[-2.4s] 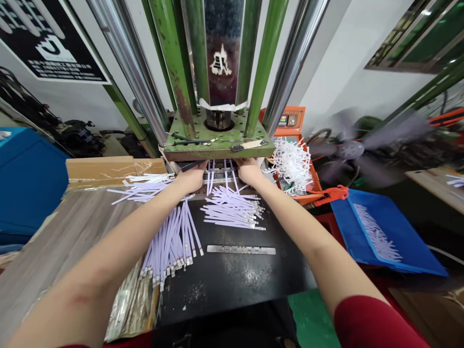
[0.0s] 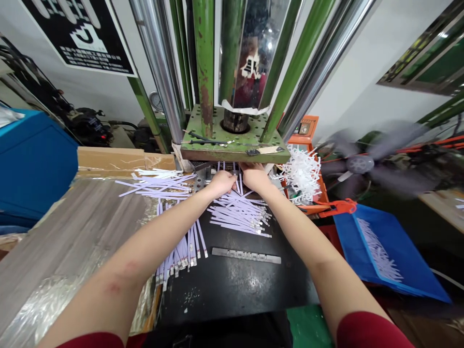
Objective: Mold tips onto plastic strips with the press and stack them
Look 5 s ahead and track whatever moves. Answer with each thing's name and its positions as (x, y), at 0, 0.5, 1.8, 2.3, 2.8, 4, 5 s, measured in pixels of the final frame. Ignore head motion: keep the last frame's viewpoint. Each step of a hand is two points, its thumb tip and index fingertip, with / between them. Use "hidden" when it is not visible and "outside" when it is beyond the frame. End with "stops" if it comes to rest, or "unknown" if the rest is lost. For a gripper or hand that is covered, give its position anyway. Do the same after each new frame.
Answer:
set of four lavender strips: hidden hidden hidden hidden hidden (206, 223) (247, 247)
left hand: (237, 177)/(235, 187) (236, 176)/(236, 186) (198, 245)/(212, 227) (164, 314)/(163, 326) unknown
right hand: (243, 171)/(239, 164) (240, 172)/(234, 165) (276, 264)/(254, 268) (288, 292)/(278, 279) (284, 294)/(279, 287) (214, 244)/(216, 238) (240, 276)/(241, 274)

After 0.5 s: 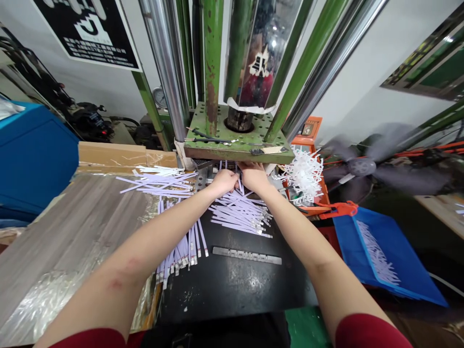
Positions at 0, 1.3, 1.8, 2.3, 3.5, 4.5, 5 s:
slotted metal jig bar: (247, 255) (247, 255) (247, 255) (247, 255) (247, 255) (247, 255) (230, 282)
set of four lavender strips: hidden hidden hidden hidden (206, 223) (248, 248) (251, 302)
left hand: (238, 175)/(238, 185) (199, 245)/(213, 227) (163, 312)/(162, 324) unknown
right hand: (242, 172)/(236, 164) (277, 265)/(256, 269) (288, 292)/(277, 279) (284, 295)/(278, 288) (215, 243)/(217, 237) (242, 276)/(242, 274) (245, 290)/(241, 295)

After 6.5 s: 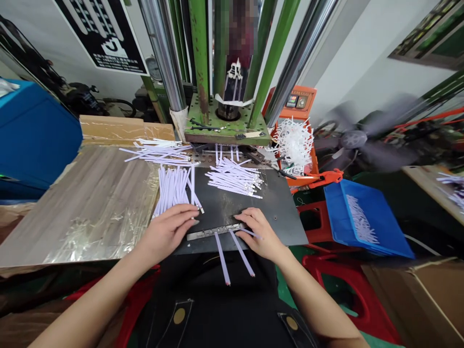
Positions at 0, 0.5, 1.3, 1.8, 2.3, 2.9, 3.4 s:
slotted metal jig bar: (227, 149) (227, 149) (227, 149) (227, 149) (224, 129) (252, 199) (243, 202)
slotted metal jig bar: (216, 231) (220, 230) (227, 226) stops
set of four lavender strips: (227, 153) (227, 153) (227, 153) (227, 153) (224, 151) (289, 181) (233, 169)
set of four lavender strips: (241, 253) (232, 254) stops
left hand: (193, 219)/(198, 213) (202, 234)/(203, 238) (207, 229)/(212, 231) (208, 153)/(214, 143) (214, 138)/(216, 135) (229, 202)/(233, 200) (225, 203)/(224, 198)
right hand: (238, 230)/(233, 219) (238, 229)/(233, 224) (243, 225)/(238, 221) (247, 140)/(241, 133) (247, 141)/(242, 139) (306, 173)/(289, 179) (225, 186)/(232, 173)

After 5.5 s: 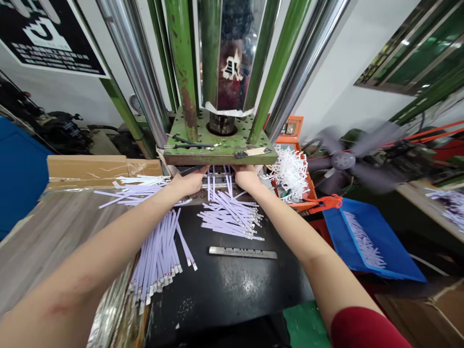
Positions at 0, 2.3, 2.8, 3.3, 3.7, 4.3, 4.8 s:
slotted metal jig bar: (243, 253) (236, 254) (208, 301) (216, 305) (216, 305) (216, 305) (221, 297)
set of four lavender strips: hidden hidden hidden hidden (187, 241) (204, 230) (236, 281)
right hand: (234, 167)/(227, 160) (259, 274)/(255, 258) (228, 298)/(225, 289) (137, 279)/(155, 267) (189, 263)/(203, 267) (202, 266)/(210, 272) (239, 285)/(233, 290)

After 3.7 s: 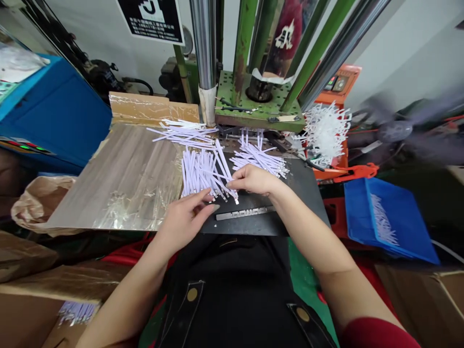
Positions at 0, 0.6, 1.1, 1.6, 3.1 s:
slotted metal jig bar: (244, 213) (244, 213) (250, 211) (256, 212) (247, 218)
set of four lavender strips: (225, 169) (239, 161) (261, 204) (272, 224) (245, 249)
left hand: (213, 206)/(212, 190) (230, 199)/(215, 177) (242, 212)/(244, 212) (236, 210)/(244, 203) (235, 222)/(242, 217)
right hand: (227, 186)/(237, 190) (238, 187)/(243, 194) (265, 206)/(259, 210) (294, 205)/(283, 201) (258, 226)/(253, 215)

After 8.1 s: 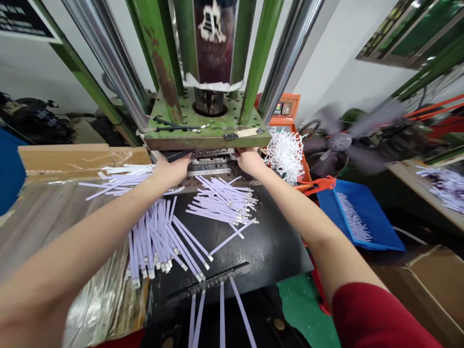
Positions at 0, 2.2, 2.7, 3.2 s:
bundle of tipped lavender strips: (223, 202) (415, 256) (357, 217) (357, 217)
set of four lavender strips: (218, 315) hidden hidden (202, 346)
right hand: (234, 154)/(229, 146) (413, 239)/(409, 238) (346, 215)/(345, 214) (252, 282)/(246, 269)

